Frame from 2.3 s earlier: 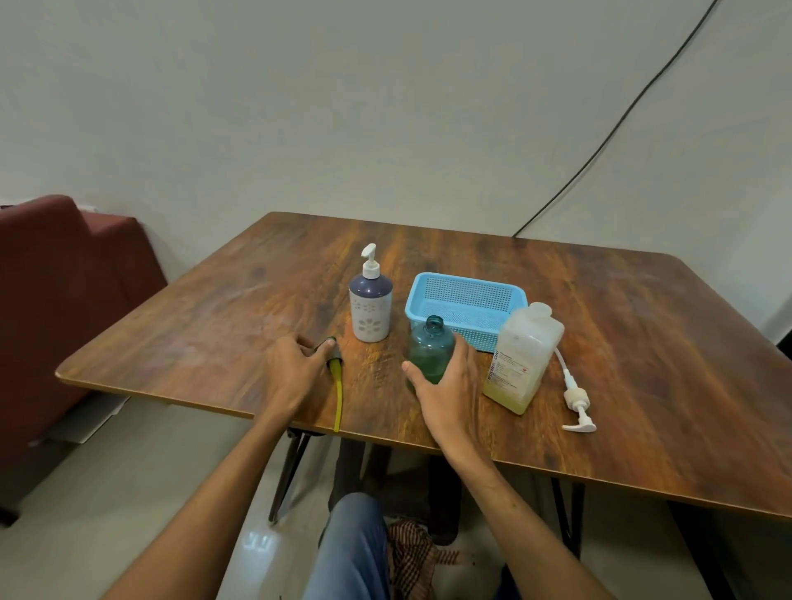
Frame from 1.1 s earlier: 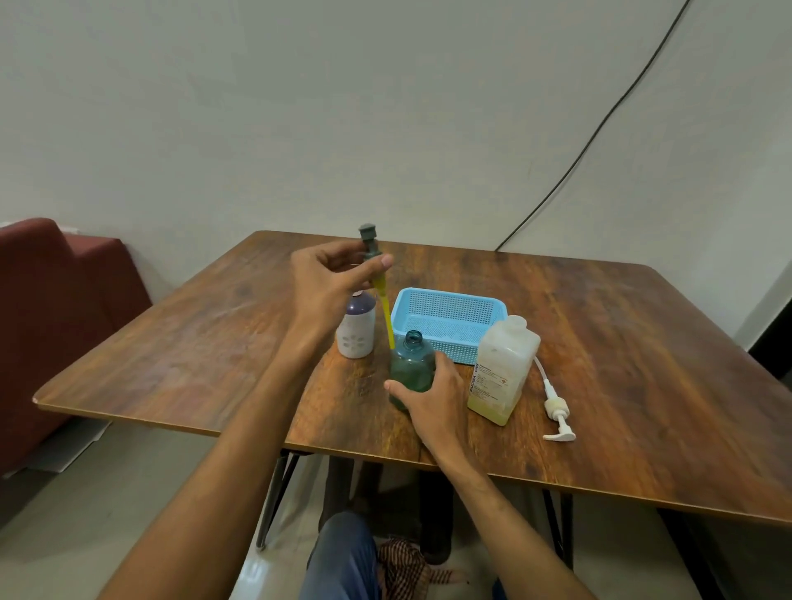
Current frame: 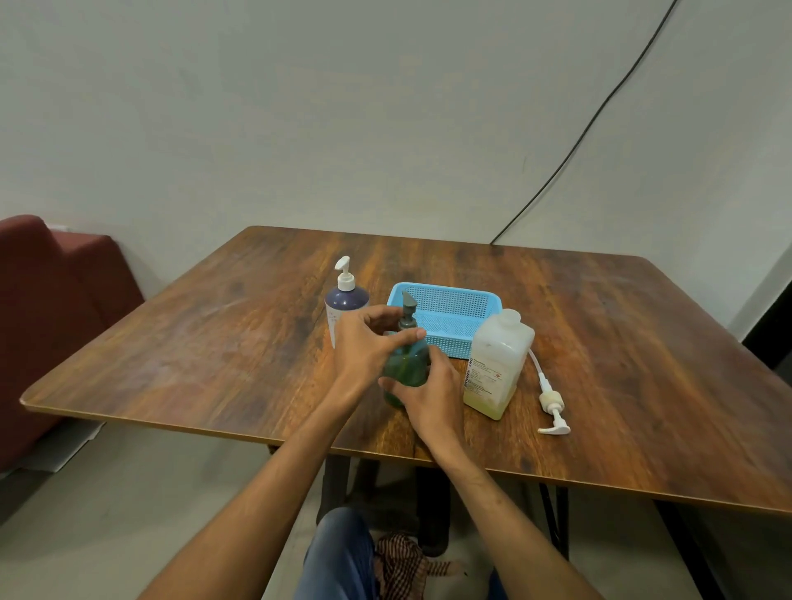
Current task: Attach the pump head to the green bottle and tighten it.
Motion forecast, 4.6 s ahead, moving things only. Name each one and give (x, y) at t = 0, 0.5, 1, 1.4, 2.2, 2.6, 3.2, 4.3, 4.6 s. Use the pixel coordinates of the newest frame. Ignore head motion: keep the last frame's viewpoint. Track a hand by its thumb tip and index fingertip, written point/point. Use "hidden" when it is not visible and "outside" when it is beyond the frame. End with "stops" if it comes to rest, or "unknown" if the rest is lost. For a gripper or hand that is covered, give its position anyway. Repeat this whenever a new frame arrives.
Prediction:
left hand: (421, 330)/(406, 311) (414, 331)/(399, 310) (410, 340)/(397, 310) (405, 335)/(404, 307) (417, 333)/(410, 314) (420, 335)/(405, 320) (407, 339)/(407, 321) (415, 338)/(416, 322) (416, 338)/(418, 322)

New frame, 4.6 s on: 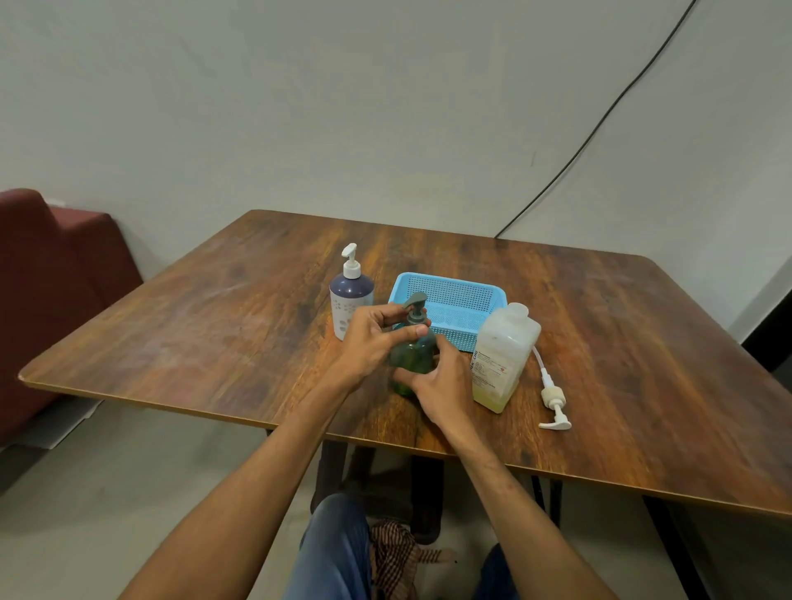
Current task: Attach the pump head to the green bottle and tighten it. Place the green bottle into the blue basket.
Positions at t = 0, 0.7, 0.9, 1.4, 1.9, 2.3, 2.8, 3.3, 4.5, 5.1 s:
green translucent bottle: (413, 355) (413, 354) (416, 350) (416, 310) (422, 261) (420, 275) (418, 286) stops
dark green pump head with yellow tube: (417, 315) (417, 315) (417, 315) (424, 272) (430, 230) (428, 248) (424, 261) stops
purple bottle with white label: (349, 304) (349, 304) (349, 304) (349, 304) (349, 304) (349, 304) (349, 304) (349, 304) (351, 303) (368, 295)
white pump head with straight tube: (351, 267) (351, 267) (351, 267) (351, 267) (351, 267) (351, 267) (351, 267) (351, 267) (351, 267) (370, 253)
left hand: (423, 328)/(425, 313) (421, 335)/(421, 312) (405, 360)/(400, 319) (404, 326)/(394, 286) (417, 278)/(406, 245) (412, 292)/(406, 264) (412, 298)/(409, 272) (409, 296)/(406, 275) (356, 308)/(326, 271) (371, 295)/(348, 257)
right hand: (391, 366)/(421, 330) (396, 367)/(424, 329) (390, 369)/(425, 330) (396, 325)/(429, 292) (419, 277)/(434, 248) (413, 286)/(431, 270) (417, 295)/(429, 281) (415, 298)/(431, 278) (362, 311)/(376, 275) (370, 296)/(386, 258)

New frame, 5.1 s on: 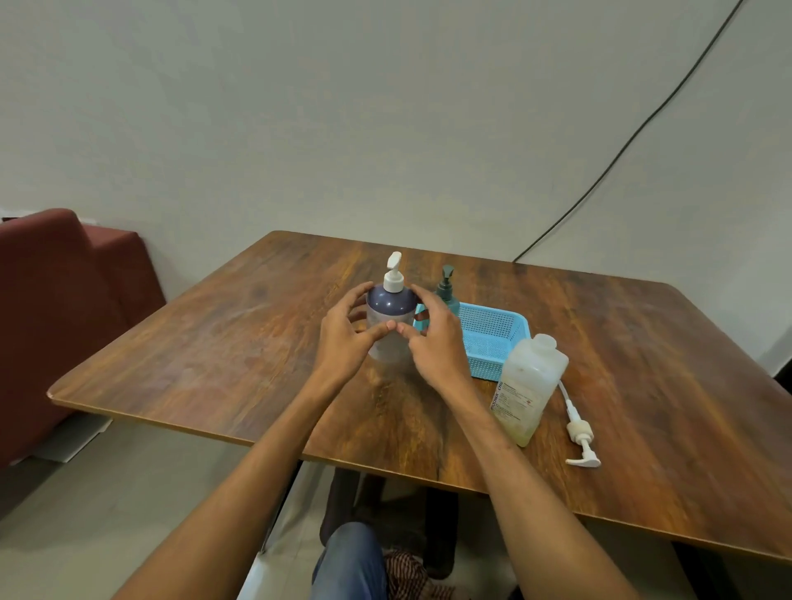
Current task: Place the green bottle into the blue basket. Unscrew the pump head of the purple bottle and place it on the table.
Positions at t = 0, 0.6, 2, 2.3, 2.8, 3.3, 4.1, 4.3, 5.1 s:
purple bottle with white label: (391, 322) (432, 385) stops
white pump head with straight tube: (394, 280) (435, 340) (437, 338) (437, 338) (438, 338) (424, 288) (418, 270) (418, 270) (373, 273)
left hand: (395, 321)/(372, 283) (436, 384)/(416, 340) (441, 351)/(436, 331) (443, 347)/(447, 325) (440, 343)/(450, 329) (440, 298)/(423, 281) (434, 280)/(413, 263) (435, 280)/(412, 264) (386, 283)/(370, 260)
right hand: (393, 322)/(410, 285) (432, 386)/(454, 343) (414, 394)/(449, 347) stops

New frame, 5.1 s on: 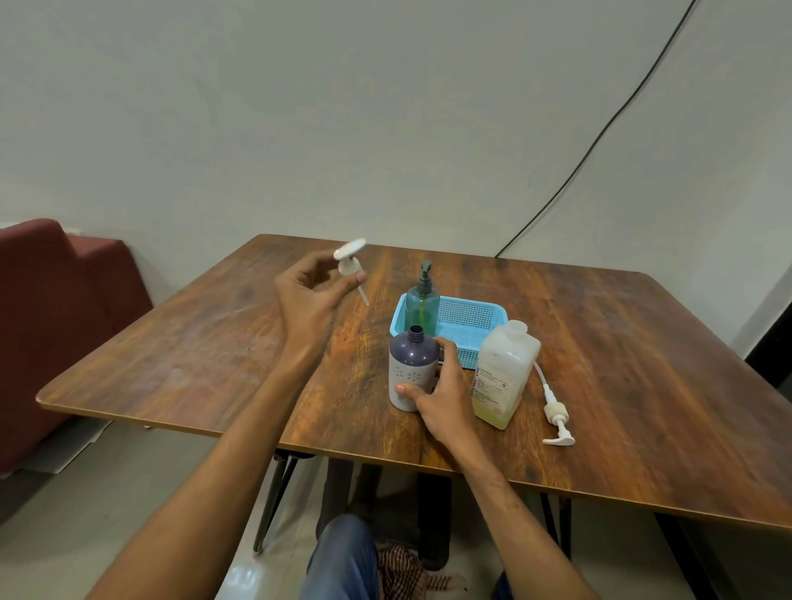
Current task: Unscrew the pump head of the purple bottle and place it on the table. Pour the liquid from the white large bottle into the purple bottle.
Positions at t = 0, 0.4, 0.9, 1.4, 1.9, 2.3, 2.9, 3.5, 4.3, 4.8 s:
purple bottle with white label: (412, 370) (412, 369) (412, 369) (413, 369) (414, 369) (414, 369) (413, 367) (419, 364) (430, 362) (432, 365)
white pump head with straight tube: (350, 266) (345, 358) (343, 376) stops
large white plastic bottle: (505, 375) (505, 375) (505, 375) (505, 375) (505, 375) (505, 375) (502, 373) (497, 330) stops
left hand: (363, 276)/(347, 255) (353, 361)/(354, 349) (338, 378)/(352, 379) (343, 374)/(358, 359) (371, 364)/(378, 335) (418, 383)/(384, 332) (436, 380)/(405, 330) (442, 377)/(411, 326) (454, 375)/(420, 320) (455, 380)/(425, 324)
right hand: (397, 386)/(427, 340) (398, 386)/(429, 339) (398, 386)/(429, 339) (398, 384)/(432, 337) (420, 380)/(444, 349) (499, 379)/(552, 355) (478, 388)/(522, 348) (484, 362)/(511, 310) (498, 360)/(504, 299) (516, 360)/(510, 304)

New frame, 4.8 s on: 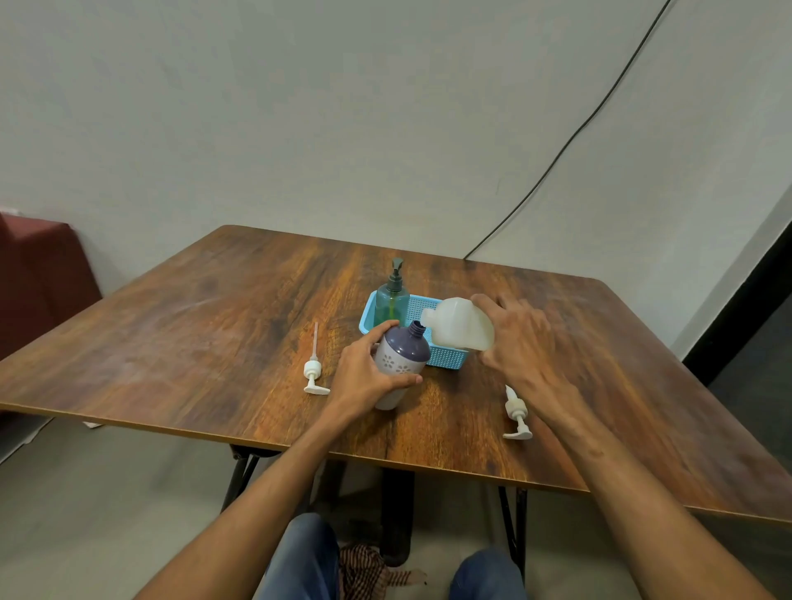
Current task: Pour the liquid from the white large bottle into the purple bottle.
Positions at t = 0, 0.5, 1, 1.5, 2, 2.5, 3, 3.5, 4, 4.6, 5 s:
right hand: (480, 357)/(476, 304) (476, 344)/(475, 295) (479, 343)/(476, 291) (491, 343)/(479, 294) (492, 340)/(479, 291) (497, 337)/(481, 292) (497, 337)/(481, 291) stops

